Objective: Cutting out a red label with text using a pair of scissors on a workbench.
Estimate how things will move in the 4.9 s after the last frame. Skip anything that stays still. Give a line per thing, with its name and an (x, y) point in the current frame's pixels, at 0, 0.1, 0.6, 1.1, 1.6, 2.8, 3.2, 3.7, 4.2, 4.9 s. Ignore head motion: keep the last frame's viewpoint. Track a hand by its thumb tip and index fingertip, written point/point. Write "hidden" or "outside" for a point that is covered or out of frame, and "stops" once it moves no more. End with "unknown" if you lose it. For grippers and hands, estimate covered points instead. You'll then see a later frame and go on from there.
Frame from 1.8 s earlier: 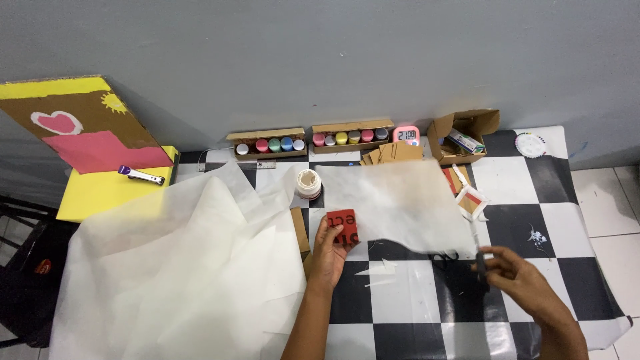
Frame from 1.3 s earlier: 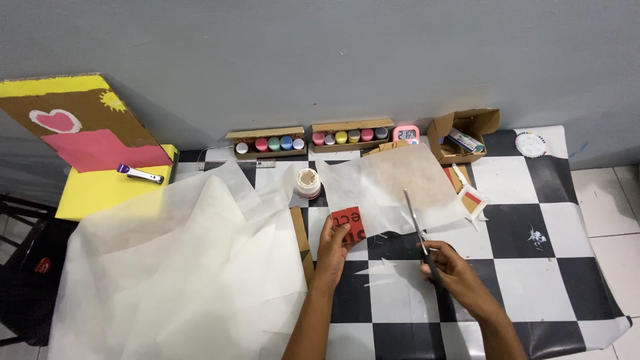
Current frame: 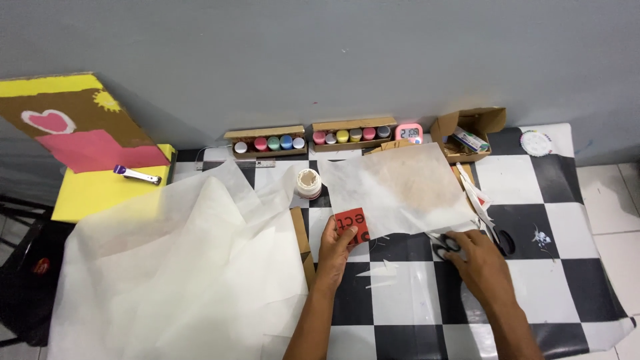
red cardboard label with black text: (351, 226) (351, 226) (338, 226) (313, 237) (298, 243) (349, 222) (357, 226) stops
small translucent white sheet: (398, 192) (396, 191) (378, 187) (354, 193) (339, 201) (393, 187) (400, 191) stops
small black-handled scissors: (440, 243) (438, 246) (379, 272) (363, 273) (351, 283) (390, 271) (387, 261) stops
left hand: (355, 226)/(351, 214) (355, 225)/(351, 213) (341, 225)/(337, 214) (316, 236)/(312, 226) (301, 240)/(299, 234) (353, 220)/(350, 214) (363, 223)/(361, 218) (364, 223)/(362, 219) (364, 224)/(361, 222) (364, 223)/(362, 227)
right hand: (447, 253)/(449, 233) (446, 258)/(444, 239) (399, 294)/(392, 279) (362, 293)/(362, 277) (350, 301)/(346, 289) (392, 288)/(381, 283) (385, 273)/(373, 266) (381, 271)/(370, 257) stops

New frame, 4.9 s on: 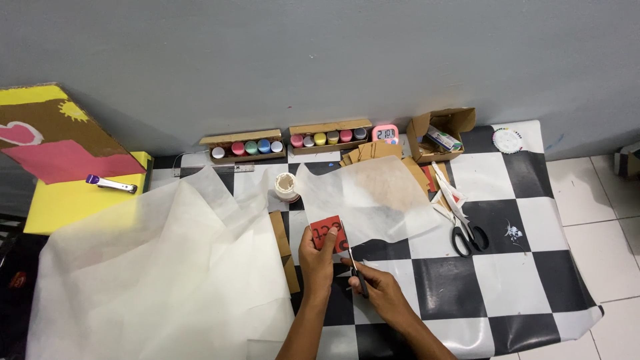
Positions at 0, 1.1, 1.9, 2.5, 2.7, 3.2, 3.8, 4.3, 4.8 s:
red cardboard label with black text: (329, 235) (331, 240) (317, 239) (332, 248) (311, 237) (323, 218) (315, 217) stops
small translucent white sheet: (367, 200) (366, 202) (361, 201) (385, 229) (364, 222) (385, 239) (372, 244) stops
small black-handled scissors: (355, 266) (356, 265) (358, 279) (413, 225) (393, 247) (386, 274) (369, 266) (369, 261) (366, 258)
left hand: (333, 229)/(331, 233) (335, 234)/(332, 239) (320, 232)/(316, 229) (337, 247)/(322, 224) (322, 236)/(310, 226) (330, 221)/(325, 215) (321, 219)/(317, 212) stops
right hand: (349, 277)/(342, 259) (351, 275)/(344, 256) (358, 299)/(345, 283) (403, 238)/(396, 220) (385, 259)/(380, 237) (381, 290)/(375, 275) (372, 285)/(357, 278) (373, 279)/(355, 275) (369, 276)/(352, 268)

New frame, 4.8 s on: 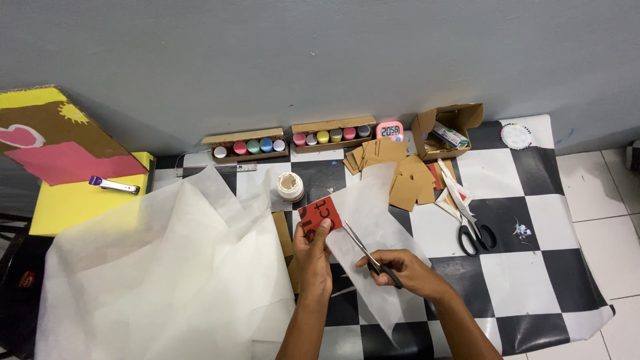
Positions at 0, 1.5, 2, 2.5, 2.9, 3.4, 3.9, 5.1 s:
red cardboard label with black text: (320, 218) (324, 216) (327, 218) (336, 220) (341, 226) (363, 245) (372, 234) (337, 223)
small black-handled scissors: (371, 259) (366, 257) (366, 254) (366, 248) (370, 236) (392, 235) (404, 226) (372, 259)
left hand: (326, 220)/(318, 214) (331, 218)/(323, 211) (336, 221)/(328, 215) (344, 224)/(339, 218) (349, 229)/(342, 222) (351, 241)/(356, 244) (357, 235)/(366, 234) (340, 225)/(337, 217)
right hand: (373, 278)/(357, 268) (356, 275)/(350, 258) (359, 273)/(351, 256) (359, 267)/(354, 250) (361, 255)/(358, 242) (370, 248)/(368, 227) (379, 237)/(387, 230) (354, 278)/(363, 266)

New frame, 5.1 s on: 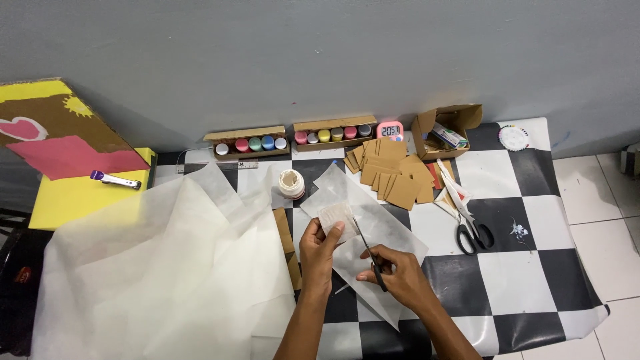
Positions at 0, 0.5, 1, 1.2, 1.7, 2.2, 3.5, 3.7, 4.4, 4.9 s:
red cardboard label with black text: (338, 222) (338, 222) (344, 225) (346, 227) (352, 231) (354, 237) (336, 227) (335, 226) (347, 236) (345, 236)
small black-handled scissors: (372, 258) (370, 256) (370, 256) (371, 255) (375, 253) (398, 241) (369, 258) (369, 256) (382, 260) (377, 255)
left hand: (341, 223)/(338, 216) (342, 223)/(338, 222) (347, 226)/(343, 224) (350, 228)/(345, 231) (356, 233)/(352, 231) (356, 240)/(352, 238) (338, 226)/(335, 217) (337, 226)/(334, 215) (350, 234)/(348, 235) (349, 236)/(347, 228)
right hand: (355, 277)/(363, 264) (353, 275)/(363, 263) (352, 275)/(364, 265) (352, 275)/(364, 264) (355, 271)/(365, 260) (373, 250)/(377, 236) (353, 281)/(362, 256) (352, 280)/(362, 254) (360, 271)/(370, 245) (358, 269)/(363, 259)

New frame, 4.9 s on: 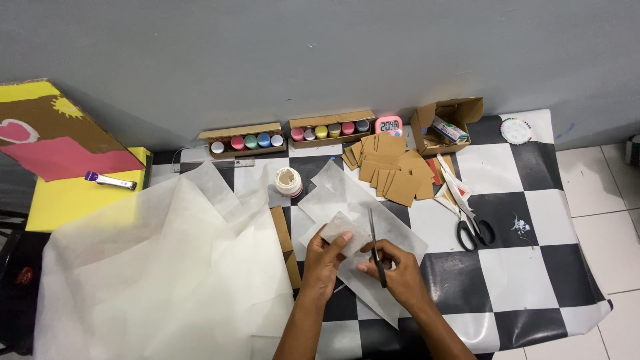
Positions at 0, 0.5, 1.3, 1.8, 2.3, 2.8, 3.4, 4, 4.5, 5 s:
red cardboard label with black text: (344, 233) (331, 229) (335, 230) (337, 231) (336, 230) (339, 232) (339, 233) (341, 234) (332, 234) (333, 228)
small black-handled scissors: (376, 252) (363, 263) (366, 256) (369, 254) (364, 252) (366, 255) (365, 257) (370, 257) (398, 252) (409, 245)
left hand: (348, 233)/(346, 225) (336, 230)/(333, 222) (344, 232)/(341, 227) (345, 232)/(343, 229) (344, 231)/(343, 226) (348, 235)/(347, 229) (347, 234)/(347, 229) (349, 234)/(347, 230) (337, 234)/(333, 226) (326, 231)/(330, 247)
right hand: (357, 266)/(362, 256) (354, 289)/(361, 264) (355, 279)/(364, 256) (353, 279)/(359, 259) (352, 280)/(362, 254) (354, 282)/(364, 254) (351, 279)/(367, 252) (354, 271)/(364, 257) (382, 259)/(411, 248) (400, 244)/(422, 235)

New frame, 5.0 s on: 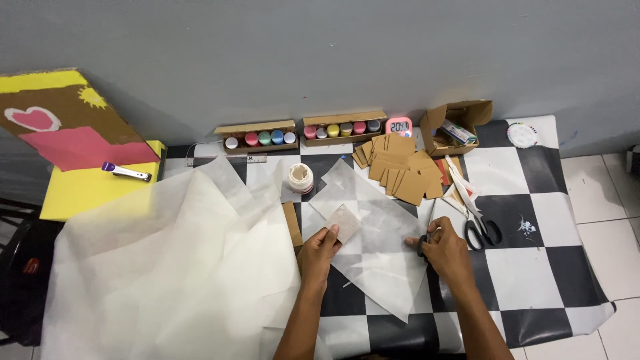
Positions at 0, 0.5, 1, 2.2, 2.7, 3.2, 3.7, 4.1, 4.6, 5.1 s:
red cardboard label with black text: (343, 223) (369, 244) (377, 256) (362, 242) (356, 246) (353, 251) (349, 244) (348, 241) (350, 244) (351, 245)
small translucent white sheet: (373, 236) (373, 236) (365, 240) (383, 258) (384, 257) (384, 258) (383, 259) (382, 259) stops
left hand: (337, 226)/(339, 242) (362, 243)/(362, 248) (330, 218)/(309, 200) (336, 248)/(338, 238) (331, 229)/(340, 232) (328, 240)/(330, 242) (327, 231)/(331, 239) (348, 245)/(347, 240) stops
right hand: (408, 242)/(430, 234) (372, 253)/(378, 244) (378, 262)/(382, 258) (371, 260)/(368, 249) (358, 259)/(359, 240) (356, 249)/(354, 233) (355, 243)/(359, 231) (350, 240)/(362, 223) (358, 241)/(356, 216) (353, 253)/(343, 225)

